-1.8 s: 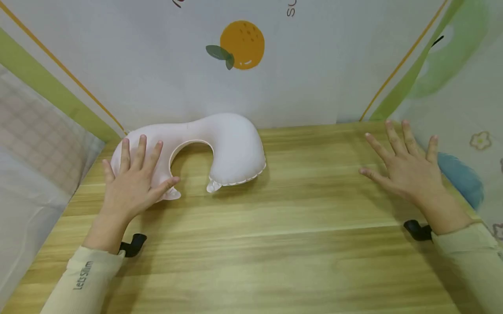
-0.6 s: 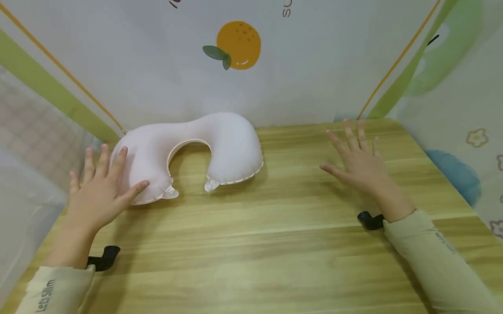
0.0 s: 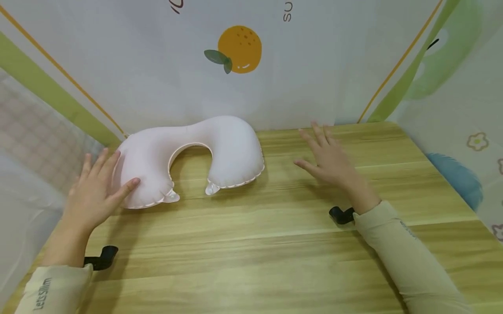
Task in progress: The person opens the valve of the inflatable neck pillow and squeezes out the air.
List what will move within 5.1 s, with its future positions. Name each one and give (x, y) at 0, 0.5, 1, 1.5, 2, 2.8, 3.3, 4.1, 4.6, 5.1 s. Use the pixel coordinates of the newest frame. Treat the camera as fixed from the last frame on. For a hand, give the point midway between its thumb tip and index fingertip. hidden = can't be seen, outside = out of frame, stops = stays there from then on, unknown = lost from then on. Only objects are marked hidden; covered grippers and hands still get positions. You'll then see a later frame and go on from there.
pale pink inflatable neck pillow: (189, 135) (189, 135) (188, 135) (188, 136) (188, 135) (191, 135) (196, 135) (205, 136) (211, 137) (218, 139)
left hand: (123, 166) (117, 161) (119, 156) (120, 154) (120, 156) (123, 161) (129, 163) (139, 167) (146, 168) (152, 172)
right hand: (293, 145) (265, 145) (246, 140) (236, 139) (234, 140) (237, 143) (243, 144) (253, 148) unknown

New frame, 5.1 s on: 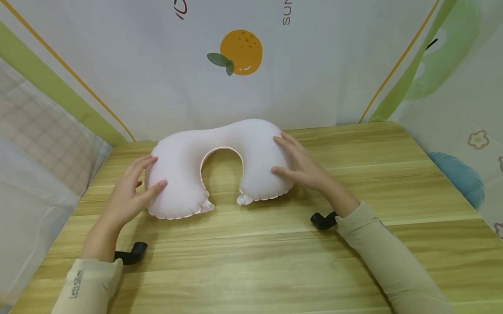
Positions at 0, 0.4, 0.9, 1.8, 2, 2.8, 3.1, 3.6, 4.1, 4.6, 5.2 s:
pale pink inflatable neck pillow: (221, 139) (225, 141) (228, 142) (241, 145) (244, 146) (257, 152) (260, 156) (267, 161) (270, 162) (269, 163) (263, 162)
left hand: (157, 171) (162, 174) (166, 175) (176, 179) (179, 181) (191, 189) (193, 194) (198, 201) (196, 196) (185, 173) (190, 156)
right hand: (270, 153) (276, 157) (283, 160) (300, 170) (304, 172) (323, 185) (330, 191) (341, 198) (345, 198) (329, 165) (289, 139)

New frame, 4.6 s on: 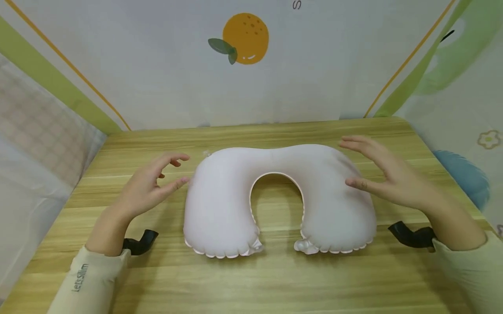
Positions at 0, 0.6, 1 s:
left hand: (185, 170) (190, 151) (196, 149)
right hand: (339, 165) (298, 136) (267, 129)

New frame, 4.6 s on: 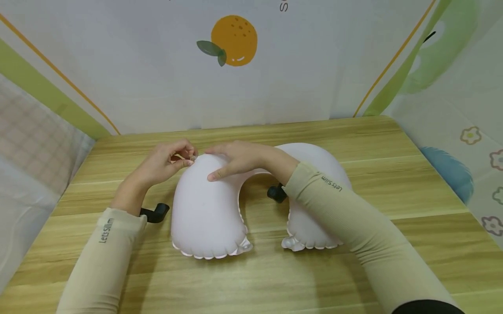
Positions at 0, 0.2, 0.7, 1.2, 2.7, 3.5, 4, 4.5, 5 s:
left hand: (190, 160) (190, 161) (187, 163) (189, 159) (194, 168) (196, 171) (197, 173) stops

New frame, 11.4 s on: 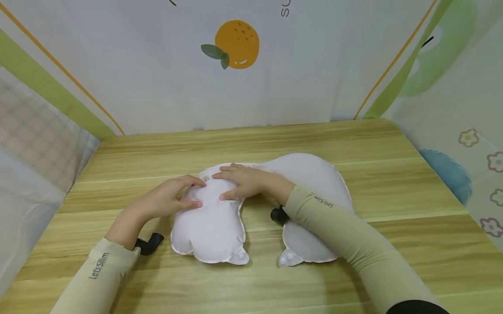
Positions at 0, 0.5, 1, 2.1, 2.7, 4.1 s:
left hand: (198, 196) (199, 198) (200, 199) (201, 202) (197, 196) (208, 183)

